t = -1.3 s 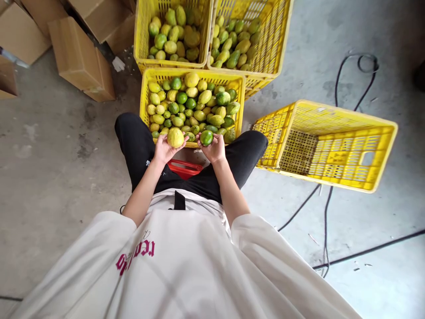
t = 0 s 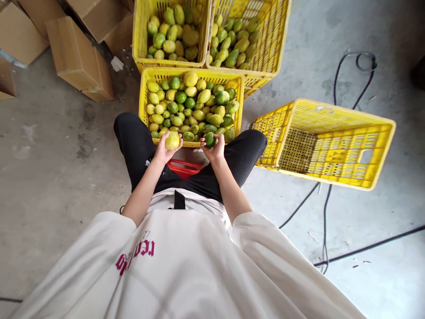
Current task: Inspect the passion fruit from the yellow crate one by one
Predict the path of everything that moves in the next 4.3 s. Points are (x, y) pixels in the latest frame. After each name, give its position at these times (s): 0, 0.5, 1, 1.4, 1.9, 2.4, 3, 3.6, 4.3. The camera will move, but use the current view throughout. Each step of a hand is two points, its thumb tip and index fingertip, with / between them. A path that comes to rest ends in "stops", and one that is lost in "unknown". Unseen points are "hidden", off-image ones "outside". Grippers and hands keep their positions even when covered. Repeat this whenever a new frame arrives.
left hand: (167, 130)/(173, 131) (170, 130)/(173, 130) (169, 132)/(178, 129) (168, 132)/(170, 131) (167, 134)/(171, 133) (172, 132)/(174, 131) (164, 129)/(171, 130) (163, 129)/(173, 130) (176, 134)/(179, 135)

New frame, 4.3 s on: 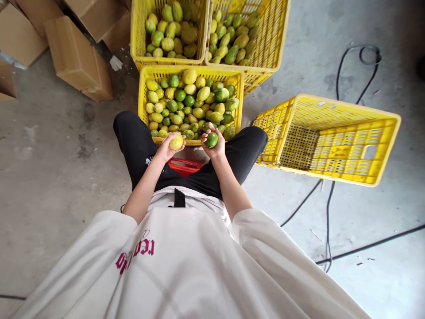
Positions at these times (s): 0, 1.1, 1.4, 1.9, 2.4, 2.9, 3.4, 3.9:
round yellow fruit: (176, 142) (174, 140) (173, 135) (174, 142) (173, 140) (172, 140) (168, 136) (171, 139)
left hand: (176, 132)/(179, 134) (167, 132)/(173, 133) (166, 128)/(172, 130) (173, 132)/(175, 133) (170, 130)/(175, 133) (169, 131)/(172, 131) (162, 127)/(169, 129) (167, 130)/(172, 131)
right hand: (212, 125)/(211, 125) (217, 128)/(214, 126) (218, 125)/(215, 125) (217, 127)/(218, 132) (217, 125)/(217, 128) (216, 126)/(215, 132) (214, 127)/(215, 127) (213, 130)/(212, 136)

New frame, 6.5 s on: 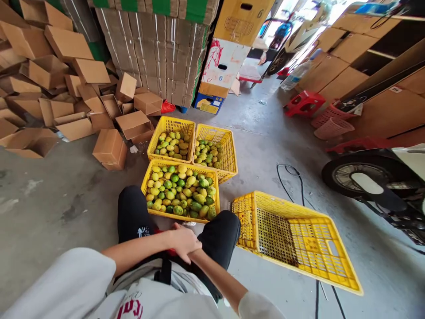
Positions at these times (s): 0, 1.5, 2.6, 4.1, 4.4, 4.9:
light green fruit: hidden hidden hidden (160, 203) (157, 215) (169, 225)
small yellow-green oval fruit: hidden hidden hidden (167, 194) (165, 205) (180, 220)
left hand: (188, 261)/(194, 250) (180, 216)/(182, 212) (175, 200)/(178, 192) (164, 191)/(164, 194) (161, 202)/(162, 205) (175, 214)/(178, 217)
right hand: (177, 239)/(180, 239) (162, 219)/(162, 215) (159, 221)/(162, 218) (161, 219)/(162, 213) (162, 209)/(163, 211) (181, 212)/(180, 213)

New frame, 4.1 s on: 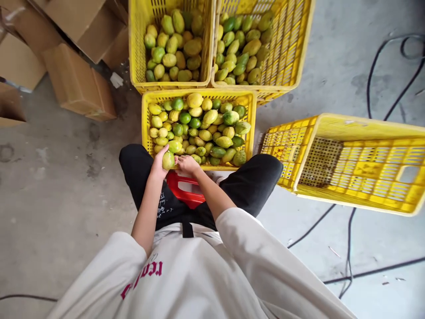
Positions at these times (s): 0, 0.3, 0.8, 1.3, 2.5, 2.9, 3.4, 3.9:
light green fruit: (169, 160) (168, 177) (185, 183) (183, 171) (178, 170) (178, 168) (179, 168) (178, 171)
small yellow-green oval fruit: (175, 147) (175, 164) (197, 175) (212, 169) (218, 167) (216, 163) (218, 170) (218, 167)
left hand: (169, 144)/(171, 148) (169, 161)/(171, 165) (190, 170)/(193, 173) (180, 163)/(187, 167) (172, 161)/(178, 164) (172, 159)/(178, 165) (173, 161)/(180, 163) (177, 162)/(178, 164)
right hand: (176, 170)/(175, 164) (174, 163)/(176, 163) (197, 167)/(196, 167) (210, 166)/(212, 160) (219, 157)/(220, 158) (223, 159)/(222, 156) (217, 159)/(216, 159) (216, 158)/(220, 158)

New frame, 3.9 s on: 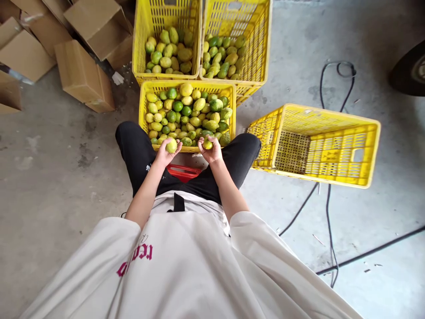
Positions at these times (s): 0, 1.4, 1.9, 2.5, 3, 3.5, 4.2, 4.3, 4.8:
small yellow-green oval fruit: (207, 144) (204, 143) (202, 138) (204, 139) (204, 144) (200, 139) (204, 139) (204, 138) (207, 134)
right hand: (205, 134)/(209, 136) (202, 136)/(205, 137) (206, 132)/(205, 131) (208, 132)/(207, 132) (201, 134)/(204, 136) (206, 134)/(205, 133) (208, 130)/(205, 132) (208, 129)/(207, 131) (210, 127)/(208, 125)

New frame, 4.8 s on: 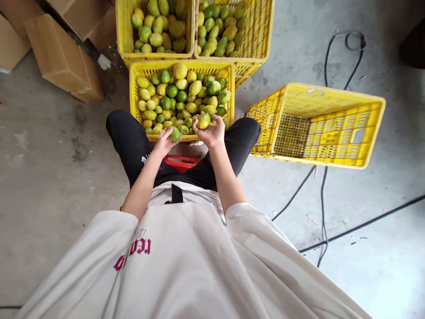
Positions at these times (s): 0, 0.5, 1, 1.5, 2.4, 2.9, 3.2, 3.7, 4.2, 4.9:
light green fruit: (174, 134) (171, 133) (169, 133) (169, 131) (166, 128) (163, 131) (167, 129) (165, 131) (167, 133) (167, 134)
small yellow-green oval fruit: (204, 121) (202, 128) (197, 122) (198, 123) (196, 118) (199, 125) (197, 119) (198, 124) stops
left hand: (172, 126)/(171, 128) (167, 126)/(171, 126) (165, 124)/(169, 124) (162, 126)/(168, 123) (159, 124)/(165, 122) (157, 122)/(163, 123) (159, 124)/(166, 121) (159, 123)/(165, 122) (166, 125)/(166, 126) (165, 125)/(166, 126)
right hand: (208, 113)/(205, 110) (200, 114)/(202, 118) (201, 112)/(199, 114) (204, 114)/(200, 112) (203, 114)/(200, 110) (202, 114)/(200, 113) (203, 115)/(202, 113) (202, 114)/(202, 115) (200, 114)/(201, 115) (199, 116)/(200, 115)

